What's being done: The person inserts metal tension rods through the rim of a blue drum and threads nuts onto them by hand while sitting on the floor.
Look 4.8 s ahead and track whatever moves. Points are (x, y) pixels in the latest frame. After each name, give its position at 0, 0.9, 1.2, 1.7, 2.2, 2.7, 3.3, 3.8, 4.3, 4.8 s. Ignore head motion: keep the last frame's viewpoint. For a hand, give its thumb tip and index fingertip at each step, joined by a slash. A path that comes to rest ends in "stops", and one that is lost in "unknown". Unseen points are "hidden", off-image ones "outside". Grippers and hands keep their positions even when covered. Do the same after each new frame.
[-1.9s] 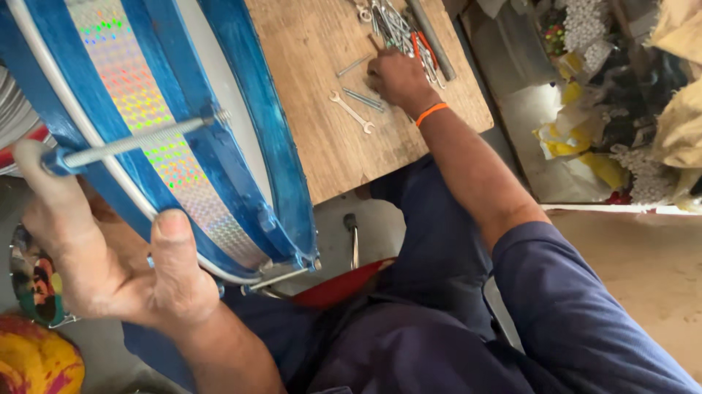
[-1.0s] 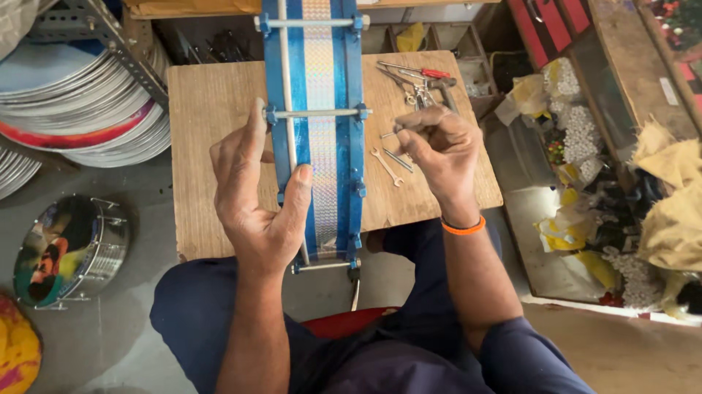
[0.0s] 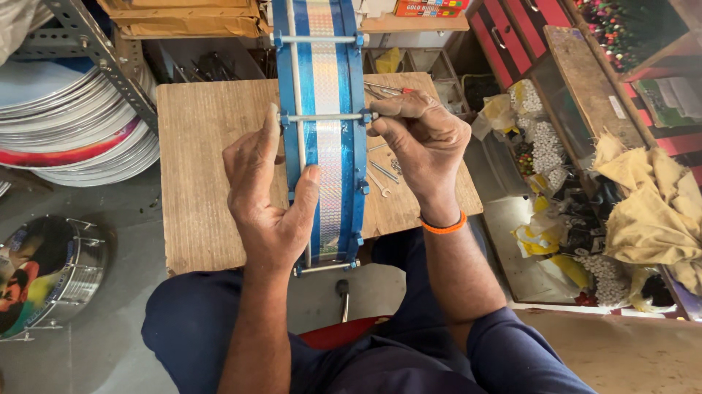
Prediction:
blue drum with holographic band: (322, 123) (324, 124) (324, 122) (324, 125) (324, 125) (341, 171) stops
silver tension rod: hidden hidden hidden hidden hidden hidden hidden hidden (436, 263) (288, 210)
left hand: (316, 169)/(272, 113) (318, 170)/(275, 113) (318, 172)/(275, 114) (319, 172)/(275, 116) (319, 168)/(276, 111) (285, 176)/(269, 141) (271, 165)/(260, 143) (225, 168)/(218, 149) (390, 288)/(388, 260) (246, 208)/(238, 195)
right hand: (373, 122)/(380, 105) (400, 130)/(378, 107) (371, 132)/(384, 102) (370, 127)/(380, 106) (370, 120)/(377, 108) (433, 133)/(434, 134) (396, 171)/(397, 164) (399, 172)/(407, 167) (400, 276)/(417, 252) (372, 221)/(394, 180)

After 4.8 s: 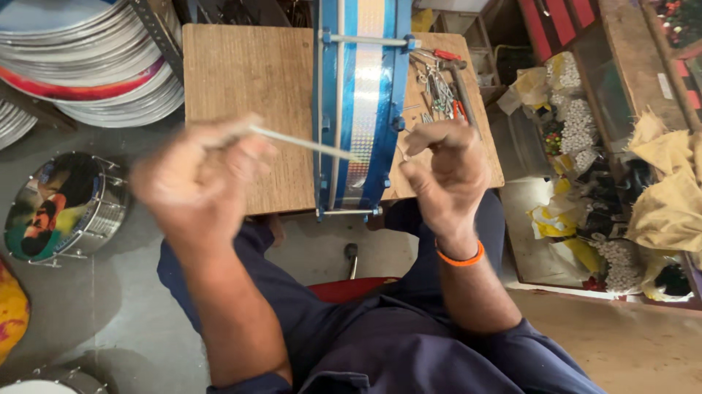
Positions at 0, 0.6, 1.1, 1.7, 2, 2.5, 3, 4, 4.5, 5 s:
blue drum with holographic band: (362, 93) (365, 89) (368, 89) (373, 87) (373, 88) (374, 88) (374, 87) (369, 65) (350, 53) (350, 41)
silver tension rod: (369, 41) (374, 33) (373, 33) (372, 34) (371, 33) (371, 35) (371, 34) (343, 30) (313, 25) (318, 19)
silver tension rod: (305, 143) (276, 110) (282, 115) (296, 119) (332, 117) (360, 120) (362, 119) (348, 120) (333, 116) (333, 105)
small metal nut: (417, 44) (422, 38) (420, 37) (420, 38) (419, 37) (418, 40) (419, 39) (397, 33) (371, 29) (373, 21)
left hand: (260, 135)/(252, 120) (227, 105)/(220, 96) (231, 108)/(228, 104) (253, 117)/(250, 115) (288, 121)/(283, 116) (310, 121)/(305, 115) (314, 121)/(307, 116) (341, 134)/(304, 116) (336, 126)/(286, 108) (335, 116)/(289, 97)
right hand: (393, 168)/(422, 126) (383, 177)/(392, 137) (381, 174)/(390, 137) (381, 174)/(390, 137) (381, 175)/(390, 136) (382, 176)/(389, 138) (381, 175)/(388, 139) (449, 103)/(452, 95) (420, 102)/(420, 96) (421, 83)/(419, 75)

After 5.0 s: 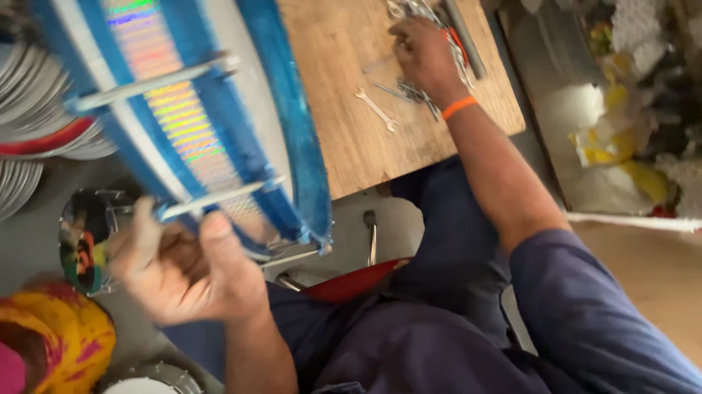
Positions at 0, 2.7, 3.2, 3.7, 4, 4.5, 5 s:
blue drum with holographic band: (197, 115) hidden hidden (214, 93) (231, 131) (241, 138) (239, 133)
silver tension rod: (151, 83) hidden hidden (183, 57) (173, 64) hidden hidden
silver tension rod: (217, 197) hidden hidden (228, 168) (233, 175) stops
small metal nut: hidden (279, 193) (260, 188) (278, 180) (289, 175) (296, 173) (297, 164)
right hand: (394, 44)/(390, 33) (301, 227)/(280, 178) (281, 218)/(267, 164) (302, 191)/(284, 173) (286, 191)/(289, 149) (301, 173)/(294, 163) (297, 176)/(313, 163)

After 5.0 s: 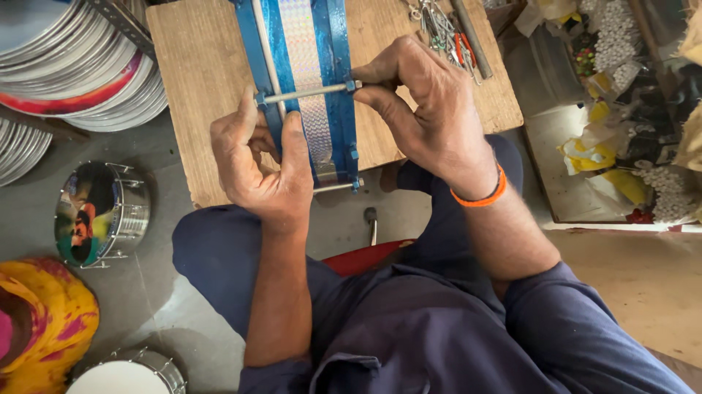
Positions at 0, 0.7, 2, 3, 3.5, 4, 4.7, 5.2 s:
blue drum with holographic band: (302, 74) (292, 33) (302, 35) (305, 49) (303, 39) (303, 39) (286, 48) (285, 52)
silver tension rod: (307, 92) (293, 98) hidden hidden hidden hidden hidden hidden
silver tension rod: hidden hidden hidden hidden hidden (362, 176) (178, 48) (177, 36)
small metal nut: (358, 84) (339, 92) hidden hidden hidden hidden hidden hidden
left hand: (294, 114)/(251, 93) (277, 110)/(256, 125) (298, 155)/(269, 129) (262, 193)/(247, 165) (245, 181)/(231, 173) (317, 203)/(307, 185) (124, 59)/(111, 45) (124, 49)/(111, 36)
right hand: (355, 97)/(371, 82) (339, 199)/(341, 171) (332, 198)/(320, 172) (391, 75)/(388, 63) (407, 54)/(403, 41) (388, 171)/(394, 162) (328, 179)/(337, 113) (331, 181)/(336, 120)

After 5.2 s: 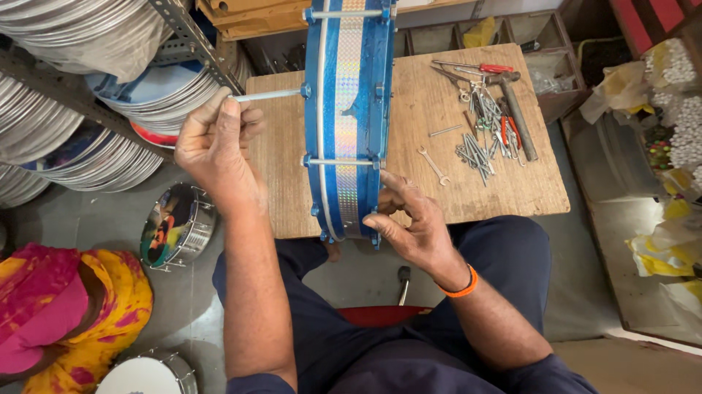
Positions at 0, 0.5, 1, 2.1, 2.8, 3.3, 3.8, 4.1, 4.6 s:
blue drum with holographic band: (347, 112) (349, 113) (348, 113) (347, 113) (331, 118) (324, 122) (335, 107) (346, 85) (357, 90)
silver tension rod: (269, 95) (268, 94) (300, 91) (345, 90) (329, 85) (319, 83) (327, 95) (335, 91) (358, 90)
left hand: (231, 102)/(225, 92) (228, 100)/(222, 93) (257, 95)/(256, 88) (305, 114)/(295, 84) (311, 104)/(290, 106) (317, 111)/(299, 123) (327, 122)/(308, 118) (332, 121)/(305, 99) (336, 124)/(307, 89)
right hand: (367, 223)/(380, 171) (369, 223)/(382, 170) (367, 223)/(379, 170) (367, 222)/(381, 171) (429, 165)/(434, 139) (463, 136)/(462, 132) (461, 141)/(459, 139) (464, 146)/(460, 144) (453, 134)/(457, 127)

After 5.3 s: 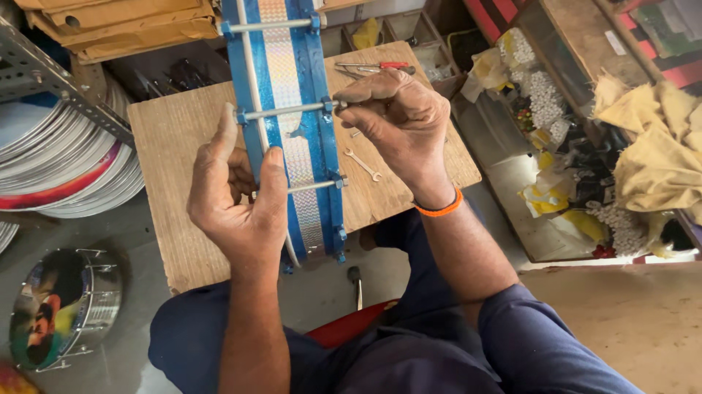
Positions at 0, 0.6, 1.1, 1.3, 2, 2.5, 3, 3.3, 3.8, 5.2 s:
blue drum with holographic band: (285, 120) (288, 122) (288, 121) (285, 120) (285, 119) (287, 119) (284, 123) (283, 131) (289, 138) (312, 127)
left hand: (274, 150)/(230, 116) (277, 153)/(228, 112) (277, 157)/(228, 114) (276, 154)/(226, 112) (278, 159)/(228, 117) (278, 159)/(232, 116) (280, 160)/(230, 117) (280, 163)/(231, 123) (245, 168)/(224, 120) (297, 133)/(281, 150)
right hand: (345, 115)/(351, 95) (346, 95)/(349, 99) (383, 116)/(350, 96) (366, 120)/(353, 86) (339, 122)/(353, 105) (338, 123)/(342, 101) (340, 121)/(343, 100) (340, 125)/(342, 102) (351, 118)/(354, 97) (329, 222)/(333, 201)

